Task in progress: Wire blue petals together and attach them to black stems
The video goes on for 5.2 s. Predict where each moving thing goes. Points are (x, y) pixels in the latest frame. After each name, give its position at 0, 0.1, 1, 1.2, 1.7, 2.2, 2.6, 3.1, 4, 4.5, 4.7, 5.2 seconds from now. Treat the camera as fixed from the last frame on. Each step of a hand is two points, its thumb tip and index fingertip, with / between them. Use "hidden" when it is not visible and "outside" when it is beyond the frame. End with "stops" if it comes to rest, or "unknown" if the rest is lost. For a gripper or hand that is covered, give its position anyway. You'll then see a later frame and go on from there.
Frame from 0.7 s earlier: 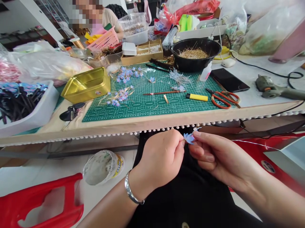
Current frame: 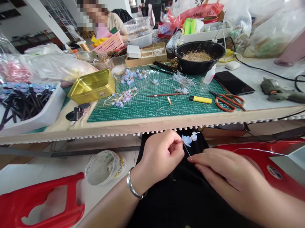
blue flower sprig on wire stem: (188, 140) (198, 151) (193, 138) (195, 145) (194, 157) (193, 149) (188, 141) (187, 133) (193, 140) (194, 139) (195, 140) (190, 134)
thin pale binding thread: (189, 153) (195, 152) (251, 147) (249, 149) (267, 140) (259, 148) (191, 154) (241, 143) (257, 148) (256, 151) (191, 152) (196, 144)
left hand: (177, 144)/(180, 150) (188, 152)/(189, 159) (187, 145)/(185, 144) (194, 150)/(185, 149) (192, 161)/(183, 156) (187, 152)/(186, 153) (185, 145)/(184, 147) (186, 138)/(182, 141) (203, 150)/(193, 147) (192, 143)/(187, 145) (188, 142)/(186, 144) (183, 140)/(185, 137)
right hand: (195, 162)/(190, 163) (198, 149)/(194, 152) (196, 145)/(197, 149) (199, 149)/(202, 155) (211, 158)/(204, 167) (198, 159)/(197, 170) (191, 156)/(193, 166) (191, 135)/(191, 139) (196, 141)/(199, 144) (197, 146)/(195, 150) (193, 162)/(190, 162) (195, 159)/(193, 170)

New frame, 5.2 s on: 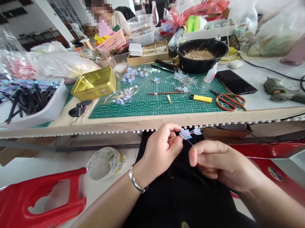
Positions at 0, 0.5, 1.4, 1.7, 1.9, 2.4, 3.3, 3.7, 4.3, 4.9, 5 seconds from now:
blue flower sprig on wire stem: (186, 134) (192, 141) (202, 154) (194, 146) (206, 155) (188, 128) (207, 148) (208, 154) (206, 149) (207, 152) (213, 162)
thin pale binding thread: (191, 143) (240, 148) (191, 140) (191, 154) (251, 143) (194, 148) (199, 139) (200, 142) (248, 146) (244, 140) (247, 142)
left hand: (179, 139)/(181, 137) (181, 144)/(183, 149) (189, 158)/(186, 159) (185, 155)/(184, 156) (192, 157)/(189, 157) (179, 135)/(182, 133) (191, 153)/(191, 156) (191, 157)/(192, 160) (187, 147)/(189, 153) (191, 145)/(197, 149) (198, 155)/(205, 161)
right hand: (189, 158)/(188, 169) (195, 138)/(202, 150) (185, 134)/(184, 144) (194, 156)/(189, 163) (186, 144)/(188, 156) (190, 165)/(192, 183) (197, 134)/(192, 138) (195, 139)/(193, 145) (191, 154)/(191, 167) (201, 166)/(195, 173) (205, 156)/(198, 163)

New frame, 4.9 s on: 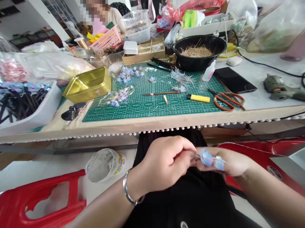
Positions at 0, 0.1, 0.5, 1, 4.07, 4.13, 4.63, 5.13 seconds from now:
blue flower sprig on wire stem: (206, 158) (212, 169) (220, 210) (196, 161) (180, 166) (179, 172) (194, 130) (181, 135)
thin pale binding thread: (248, 146) (251, 148) (243, 150) (253, 145) hidden (299, 175) (195, 148) (258, 150)
left hand: (189, 149)/(196, 154) (196, 160)/(204, 168) (205, 193)/(204, 197) (196, 160)/(185, 140) (184, 175)/(192, 168) (181, 178)/(190, 170) (178, 132)/(192, 130) (185, 140)/(185, 132)
right hand: (199, 173)/(193, 179) (204, 163)/(196, 169) (207, 196)/(210, 197) (198, 153)/(198, 158) unknown

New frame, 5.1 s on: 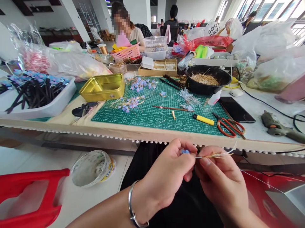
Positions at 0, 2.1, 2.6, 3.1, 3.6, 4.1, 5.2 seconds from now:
blue flower sprig on wire stem: (190, 154) (181, 163) (177, 147) (188, 154) (198, 176) (193, 177) (193, 180)
thin pale binding thread: (257, 179) (202, 189) (196, 168) (259, 185) (253, 178) (249, 175) (248, 181)
left hand: (193, 159)/(194, 152) (184, 166)/(191, 166) (183, 147)/(193, 146) (200, 157)/(202, 150) (197, 167)/(198, 168) (197, 172)/(192, 161) (197, 175)/(194, 165)
right hand: (201, 156)/(200, 155) (210, 199)/(224, 218) (203, 192)/(202, 206) (204, 155)/(201, 151) (218, 194)/(229, 220) (202, 190)/(205, 197) (194, 189)/(188, 191)

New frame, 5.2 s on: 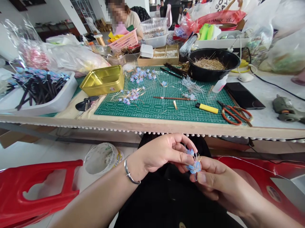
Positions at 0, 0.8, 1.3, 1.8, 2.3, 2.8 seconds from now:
blue flower sprig on wire stem: (194, 166) (207, 145) (198, 121) (205, 62) (221, 42) (220, 40)
red-handled scissors: (235, 113) (235, 113) (235, 113) (242, 107) (236, 71) (233, 58)
thin pale binding thread: (253, 166) (293, 158) (231, 130) (296, 126) (264, 112) hidden
left hand: (198, 161)/(195, 152) (217, 160)/(205, 156) (204, 128)/(197, 132) (208, 73)/(207, 71) (219, 55)/(222, 51) (218, 52)/(222, 48)
right hand: (194, 174)/(189, 176) (210, 147)/(204, 154) (228, 125)/(222, 124) (239, 105)/(233, 96) (216, 76)/(222, 75) (216, 62)/(219, 66)

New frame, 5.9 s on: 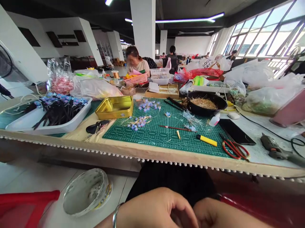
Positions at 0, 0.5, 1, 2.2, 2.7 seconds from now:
blue flower sprig on wire stem: hidden (196, 208) (209, 222) (195, 192) outside
left hand: outside (202, 207)/(194, 198) (217, 226)/(205, 211) (196, 196)/(192, 191) (205, 218)/(215, 223)
right hand: outside (204, 206)/(203, 207) (218, 217)/(215, 219) (199, 186)/(194, 191) (204, 220)/outside

